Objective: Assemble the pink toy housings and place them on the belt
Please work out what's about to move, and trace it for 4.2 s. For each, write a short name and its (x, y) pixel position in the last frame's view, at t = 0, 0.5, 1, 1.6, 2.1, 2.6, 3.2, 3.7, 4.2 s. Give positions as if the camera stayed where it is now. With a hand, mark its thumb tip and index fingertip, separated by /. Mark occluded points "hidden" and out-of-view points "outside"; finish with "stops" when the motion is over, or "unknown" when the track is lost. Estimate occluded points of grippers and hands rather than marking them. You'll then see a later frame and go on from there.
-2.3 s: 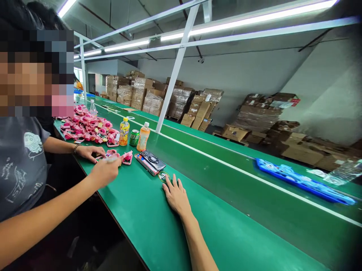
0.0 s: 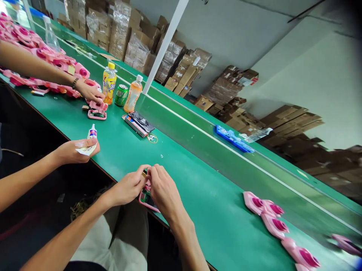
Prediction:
pink toy camera housing: (148, 196) (154, 185) (164, 187) (152, 184) (152, 183) (155, 184) (159, 186) (167, 194) (183, 175)
small battery with adhesive pad: (145, 172) (143, 170) (161, 187) (154, 188) (152, 190) (152, 194) (156, 195) (160, 201) hidden
left hand: (149, 176)/(155, 170) (148, 175)/(148, 164) (155, 195)/(163, 179) (147, 188)/(156, 182) (146, 190)/(150, 185) (149, 213)/(149, 188) (145, 202)/(154, 193) (142, 201)/(156, 194) (145, 158)/(152, 152)
right hand: (152, 176)/(146, 179) (189, 236)/(178, 227) outside/(226, 253) (161, 197)/(153, 192) (159, 203)/(150, 194) (157, 208)/(150, 199) (163, 208)/(156, 202) (141, 163)/(155, 169) (169, 167)/(161, 155)

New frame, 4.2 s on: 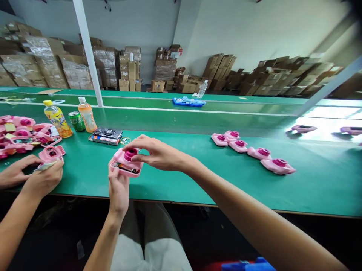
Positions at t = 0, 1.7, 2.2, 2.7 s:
pink toy camera housing: (127, 161) (125, 155) (123, 147) (128, 148)
left hand: (115, 164)/(120, 155) (121, 152)/(118, 142) (112, 143)/(118, 140) (120, 145)/(121, 142)
right hand: (132, 159)/(121, 154) (128, 136)/(139, 146) (127, 142)/(127, 138) (141, 155)/(135, 150)

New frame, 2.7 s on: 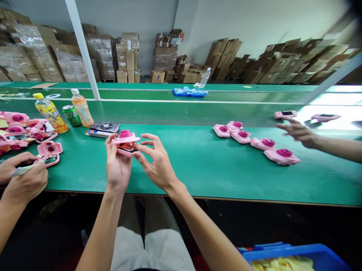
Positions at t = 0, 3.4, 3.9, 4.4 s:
pink toy camera housing: (126, 142) (223, 111) stops
pink toy camera housing: (50, 153) (115, 169) (158, 170) (157, 181)
small battery with adhesive pad: hidden (101, 158) (123, 161) (144, 164)
left hand: (115, 139)/(116, 135) (86, 177)/(90, 173) unknown
right hand: (137, 149)/(132, 144) (121, 160)/(121, 154) (160, 170)/(162, 154) (145, 162)/(145, 161)

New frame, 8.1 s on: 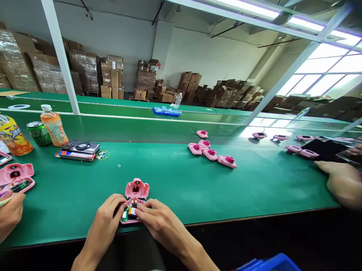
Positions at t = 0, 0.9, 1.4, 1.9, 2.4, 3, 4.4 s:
pink toy camera housing: (135, 202) (135, 198) (123, 194) (113, 193) (116, 188) (121, 188) (154, 132)
small battery with adhesive pad: (132, 212) (133, 207) (119, 195) hidden hidden hidden hidden
left hand: (126, 202)/(129, 205) (128, 217)/(135, 207) (115, 204)/(105, 187) unknown
right hand: (140, 215)/(134, 215) (130, 156)/(140, 174) (126, 183)/(120, 177) (113, 179)/(112, 171) (121, 189)/(122, 181) (128, 189)/(124, 190) (149, 130)/(152, 129)

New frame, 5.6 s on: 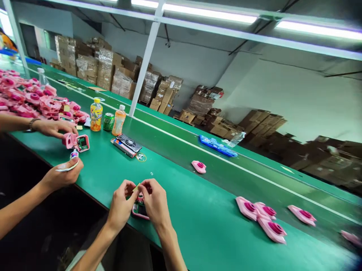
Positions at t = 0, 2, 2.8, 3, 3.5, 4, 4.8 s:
pink toy camera housing: (140, 207) (140, 188) (139, 198) (140, 199) (145, 199) (147, 196) (152, 203)
small battery with adhesive pad: (139, 189) (143, 208) (139, 205) (140, 204) (146, 209) (145, 211) (149, 215)
left hand: (141, 189)/(136, 190) (144, 211)/(151, 181) (141, 208)/(150, 185) (139, 211)/(152, 189) (140, 200)/(142, 205) (142, 215)/(147, 205) (142, 216)/(151, 209)
right hand: (141, 185)/(138, 188) (195, 265)/(187, 237) (145, 216)/(137, 205) (147, 213)/(138, 203) (152, 212)/(141, 207) (149, 217)/(142, 207) unknown

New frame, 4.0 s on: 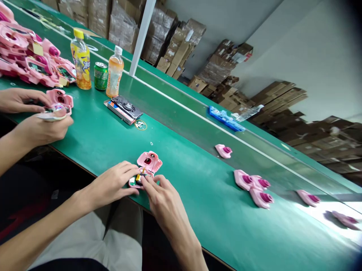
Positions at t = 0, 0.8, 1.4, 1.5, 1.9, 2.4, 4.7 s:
pink toy camera housing: (145, 170) (150, 177) (150, 178) (148, 177) (146, 163) (149, 168) (208, 132)
pink toy camera housing: (59, 104) (59, 104) (59, 104) (59, 104) (59, 104) hidden (112, 153)
small battery with adhesive pad: (141, 178) (146, 184) hidden hidden hidden hidden hidden
left hand: (138, 185)/(144, 176) (138, 186)/(148, 179) (140, 157)/(149, 144) (138, 156)/(148, 144) (137, 152)/(143, 145) (143, 157)/(143, 152) (97, 139)/(92, 136)

